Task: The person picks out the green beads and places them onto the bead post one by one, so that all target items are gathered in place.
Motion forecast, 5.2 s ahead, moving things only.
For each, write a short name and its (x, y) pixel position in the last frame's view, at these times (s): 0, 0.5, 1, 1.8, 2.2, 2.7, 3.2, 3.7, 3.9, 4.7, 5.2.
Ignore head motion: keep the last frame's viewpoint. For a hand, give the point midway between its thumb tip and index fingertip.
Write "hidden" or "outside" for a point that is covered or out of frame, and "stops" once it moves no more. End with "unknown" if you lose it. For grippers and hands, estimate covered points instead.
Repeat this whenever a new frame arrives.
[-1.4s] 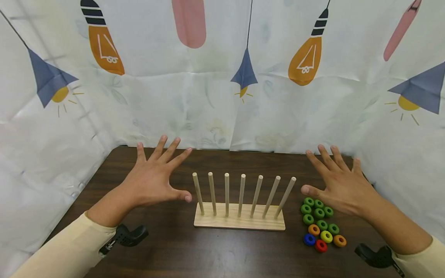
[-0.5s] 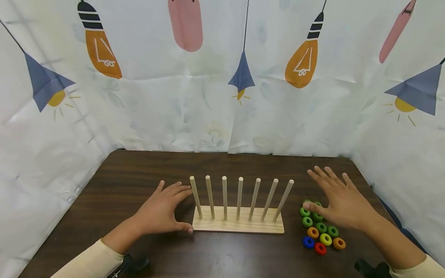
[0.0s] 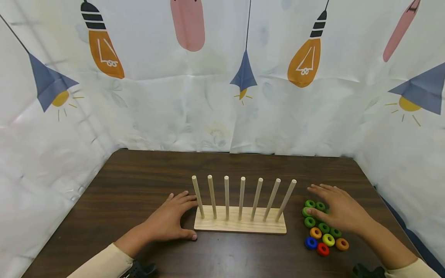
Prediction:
green wooden bead: (309, 204) (309, 204) (309, 204) (309, 201) (310, 193) (312, 184) (312, 179) (310, 176) (307, 175) (294, 175) (285, 176)
right hand: (302, 202) (305, 207) (306, 207) (303, 206) (304, 197) (306, 188) (306, 182) (303, 178) (299, 178) (286, 178) (277, 179)

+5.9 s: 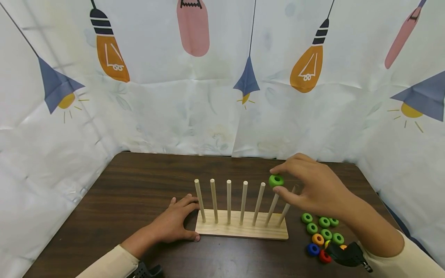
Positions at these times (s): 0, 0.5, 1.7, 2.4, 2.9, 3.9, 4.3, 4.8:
green wooden bead: (276, 181) (268, 181) (249, 179) (235, 178) (227, 178) (211, 177) (204, 177) (196, 178)
right hand: (268, 184) (260, 185) (241, 183) (227, 181) (218, 181) (201, 181) (194, 181) (185, 182)

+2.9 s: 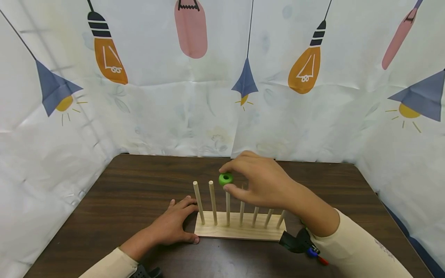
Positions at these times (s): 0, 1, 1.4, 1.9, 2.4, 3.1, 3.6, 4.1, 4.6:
green wooden bead: (226, 179) (209, 179) (202, 179) (195, 180) (203, 221) stops
right hand: (216, 182) (200, 183) (192, 183) (184, 184) (193, 183) (251, 176) (281, 173) (306, 178) (305, 202)

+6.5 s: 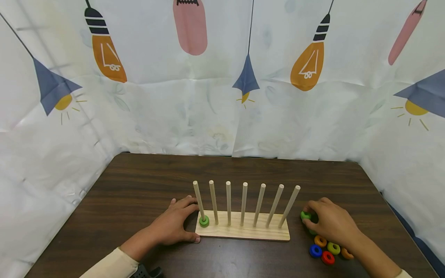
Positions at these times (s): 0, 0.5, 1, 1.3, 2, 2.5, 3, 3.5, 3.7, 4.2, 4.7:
green wooden bead: (306, 215) (308, 204) (313, 194) (313, 189) (313, 183) (309, 181) (301, 183) (292, 183) (288, 183) (278, 183) (269, 184)
right hand: (298, 222) (302, 211) (307, 200) (308, 195) (307, 188) (301, 185) (292, 188) (284, 187) (281, 187) (269, 188) (259, 187)

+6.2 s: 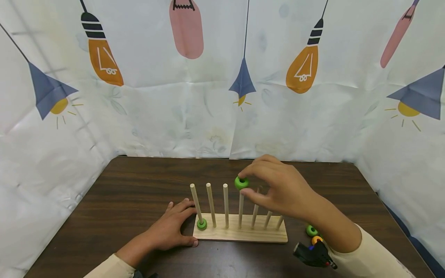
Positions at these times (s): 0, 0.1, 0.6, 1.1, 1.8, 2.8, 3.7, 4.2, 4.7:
green wooden bead: (241, 183) (239, 183) (230, 184) (220, 183) (207, 182) (191, 183) (202, 219) stops
right hand: (235, 188) (233, 188) (222, 188) (212, 187) (198, 187) (183, 187) (247, 175) (290, 175) (309, 191)

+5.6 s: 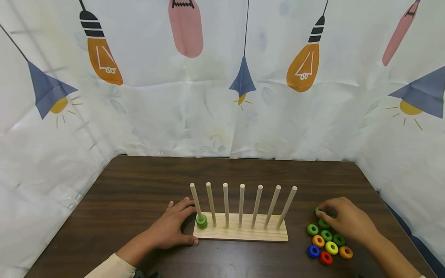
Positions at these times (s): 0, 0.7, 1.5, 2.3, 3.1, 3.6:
green wooden bead: (319, 211) (319, 208) (318, 202) (318, 185) (309, 181) (302, 181)
right hand: (312, 217) (312, 214) (312, 208) (312, 191) (305, 185) (294, 184)

